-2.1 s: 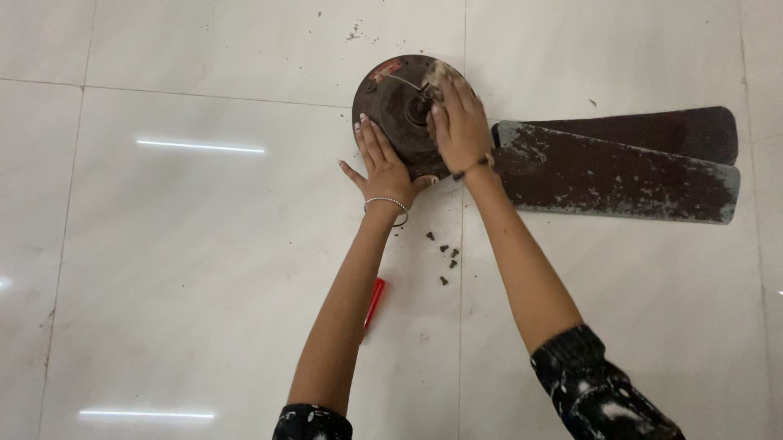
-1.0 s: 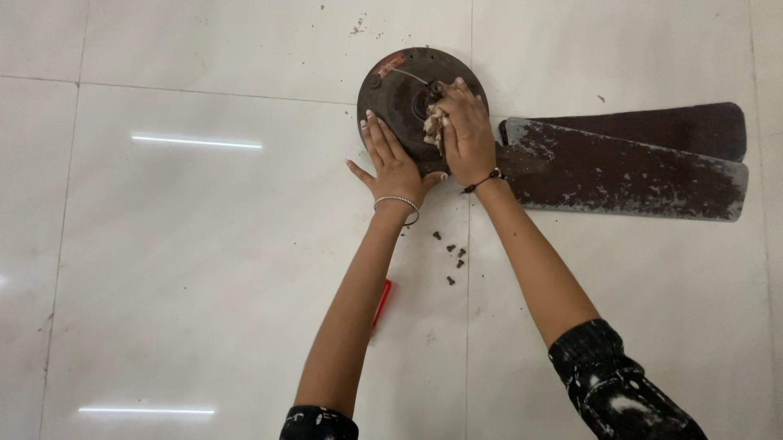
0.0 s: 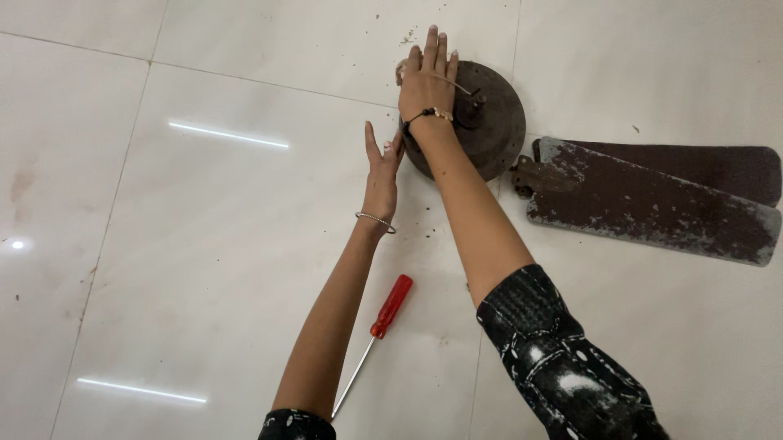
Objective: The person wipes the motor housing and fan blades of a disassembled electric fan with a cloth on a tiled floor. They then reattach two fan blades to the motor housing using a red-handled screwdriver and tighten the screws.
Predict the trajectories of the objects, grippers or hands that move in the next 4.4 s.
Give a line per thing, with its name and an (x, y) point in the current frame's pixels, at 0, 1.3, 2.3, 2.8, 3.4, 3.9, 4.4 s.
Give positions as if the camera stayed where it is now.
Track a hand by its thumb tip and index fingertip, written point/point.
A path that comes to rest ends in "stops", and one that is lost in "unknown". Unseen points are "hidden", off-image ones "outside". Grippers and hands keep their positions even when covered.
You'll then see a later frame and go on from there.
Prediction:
beige and brown striped cloth: (407, 70) (437, 57) (444, 141) (492, 128) (443, 81) (501, 124) (502, 93)
left hand: (388, 140)/(364, 120) (363, 142)/(376, 158) (449, 165)/(435, 128) (480, 166)/(432, 97) (485, 179)/(439, 102) stops
right hand: (410, 68)/(417, 40) (399, 81)/(441, 42) (462, 180)/(449, 158) (485, 160)/(485, 124) (450, 75)/(444, 78) (508, 122)/(508, 112) (494, 115)/(492, 83)

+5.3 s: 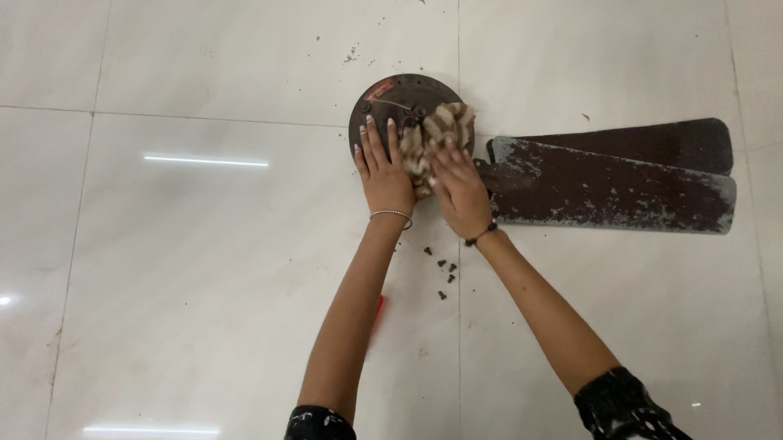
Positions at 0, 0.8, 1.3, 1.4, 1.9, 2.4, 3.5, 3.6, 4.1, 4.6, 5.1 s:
beige and brown striped cloth: (436, 142) (438, 156) (415, 100) (439, 99) (411, 92) (442, 142) (362, 111) (364, 143) (385, 90) (401, 81) (361, 172)
left hand: (406, 166)/(385, 113) (407, 162)/(388, 112) (444, 192)/(387, 123) (440, 191)/(387, 124) (444, 192)/(386, 122) (428, 228)/(386, 148) (399, 112)/(379, 79) (405, 160)/(383, 119) (394, 101)/(390, 65) (403, 73)/(413, 58) (369, 181)/(367, 150)
right hand: (434, 171)/(430, 142) (438, 175)/(432, 147) (422, 97)/(412, 73) (432, 131)/(434, 104) (419, 76)/(415, 63) (419, 169)/(424, 141) (441, 121)/(446, 95) (440, 120)/(442, 94) (441, 122)/(443, 94) (441, 118)/(441, 93) (439, 118)/(436, 92)

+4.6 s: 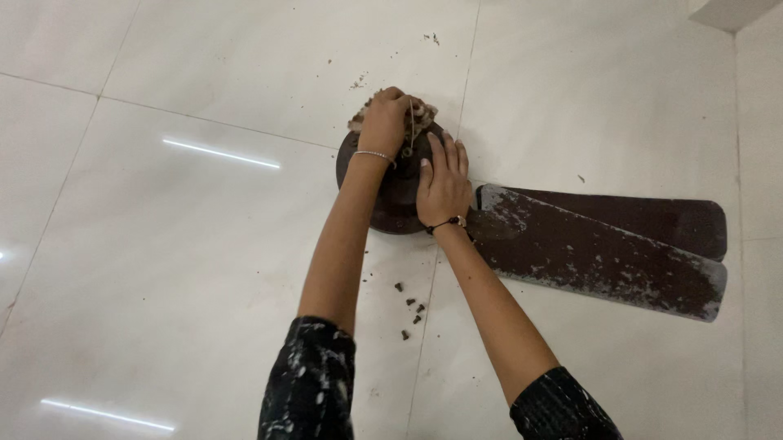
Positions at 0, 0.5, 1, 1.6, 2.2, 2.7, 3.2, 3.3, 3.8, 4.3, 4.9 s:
beige and brown striped cloth: (396, 116) (338, 198) (349, 211) (380, 225) (383, 197) (369, 199) (375, 213) (371, 208) (366, 219) (398, 224) (435, 158)
left hand: (399, 109)/(411, 97) (344, 208)/(346, 178) (365, 219)/(356, 197) (376, 232)/(382, 213) (389, 206)/(390, 182) (378, 213)/(379, 191) (384, 228)/(385, 198) (382, 225)/(383, 198) (379, 227)/(373, 202) (384, 225)/(385, 201) (423, 230)/(376, 149)

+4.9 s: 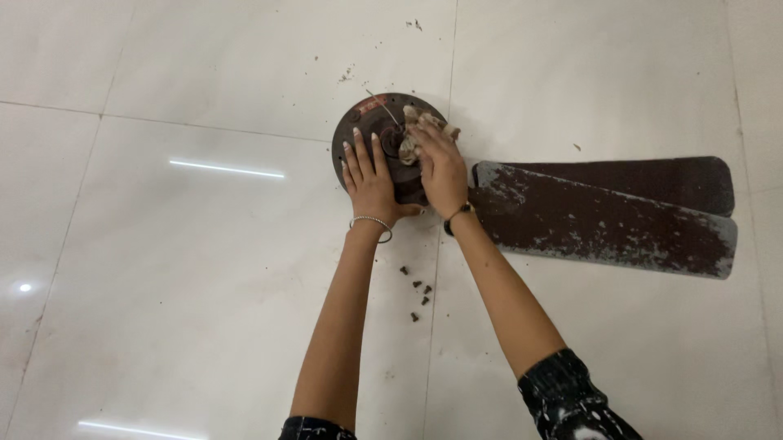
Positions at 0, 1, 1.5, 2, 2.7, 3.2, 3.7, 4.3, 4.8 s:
beige and brown striped cloth: (426, 137) (396, 103) (417, 112) (427, 172) (419, 170) (434, 146) (437, 125) (407, 108) (339, 123)
left hand: (421, 211)/(368, 134) (420, 207)/(367, 133) (421, 208)/(362, 136) (421, 208)/(365, 136) (418, 208)/(364, 134) (421, 208)/(364, 134) (422, 209)/(366, 136) (419, 210)/(363, 135) (349, 208)/(299, 155)
right hand: (419, 148)/(412, 126) (408, 102)/(401, 88) (420, 128)/(418, 99) (445, 163)/(437, 159) (423, 194)/(418, 165) (423, 174)/(437, 142) (419, 143)/(437, 112) (418, 129)/(413, 102) (330, 157)/(334, 119)

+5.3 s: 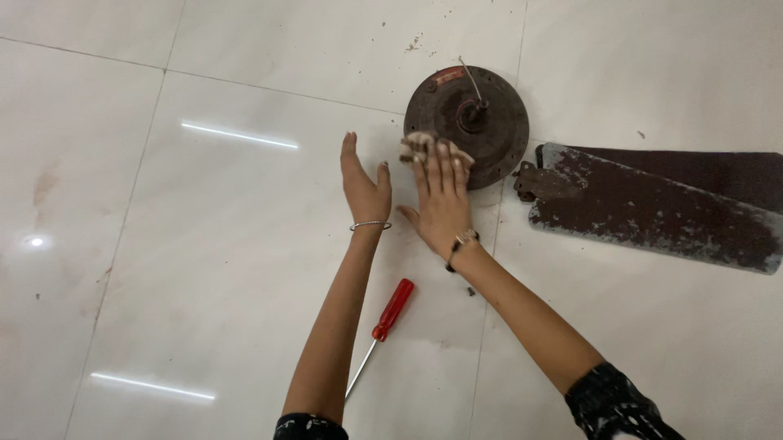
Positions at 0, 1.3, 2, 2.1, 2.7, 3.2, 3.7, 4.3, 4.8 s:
beige and brown striped cloth: (432, 149) (447, 125) (487, 83) (507, 123) (454, 72) (536, 154) (478, 65) (491, 80) (544, 112)
left hand: (380, 163)/(348, 133) (427, 143)/(411, 115) (474, 179)/(435, 117) (475, 180)/(434, 117) (476, 180)/(437, 115) stops
right hand: (398, 207)/(424, 153) (449, 169)/(452, 137) (497, 125)/(495, 105) (506, 158)/(507, 131) (476, 80)/(473, 77) (564, 151)/(553, 149) (497, 96)/(493, 76) (491, 103)/(499, 69) (556, 91)/(565, 75)

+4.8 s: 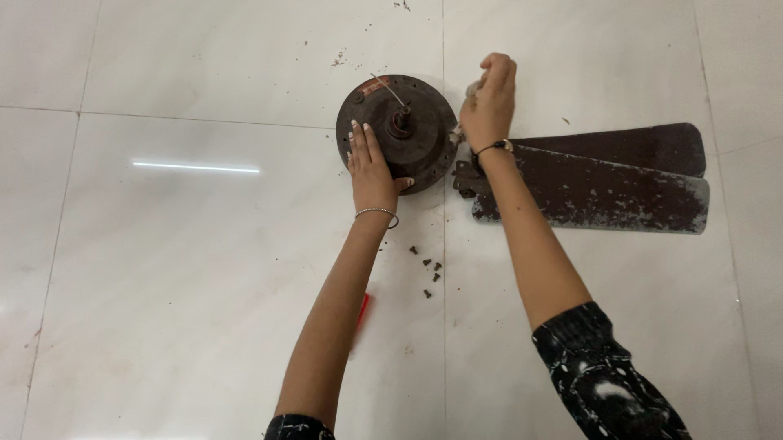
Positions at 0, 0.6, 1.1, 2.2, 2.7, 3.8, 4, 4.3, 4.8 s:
beige and brown striped cloth: (466, 112) (421, 85) (417, 111) (450, 125) (399, 84) (444, 111) (440, 98) (372, 84) (374, 80)
right hand: (473, 91)/(478, 76) (426, 88)/(427, 65) (426, 116)/(411, 91) (449, 151)/(446, 136) (410, 87)/(391, 76) (455, 135)/(443, 115) (448, 110)/(432, 97) (388, 76)/(377, 79) (389, 69)/(372, 75)

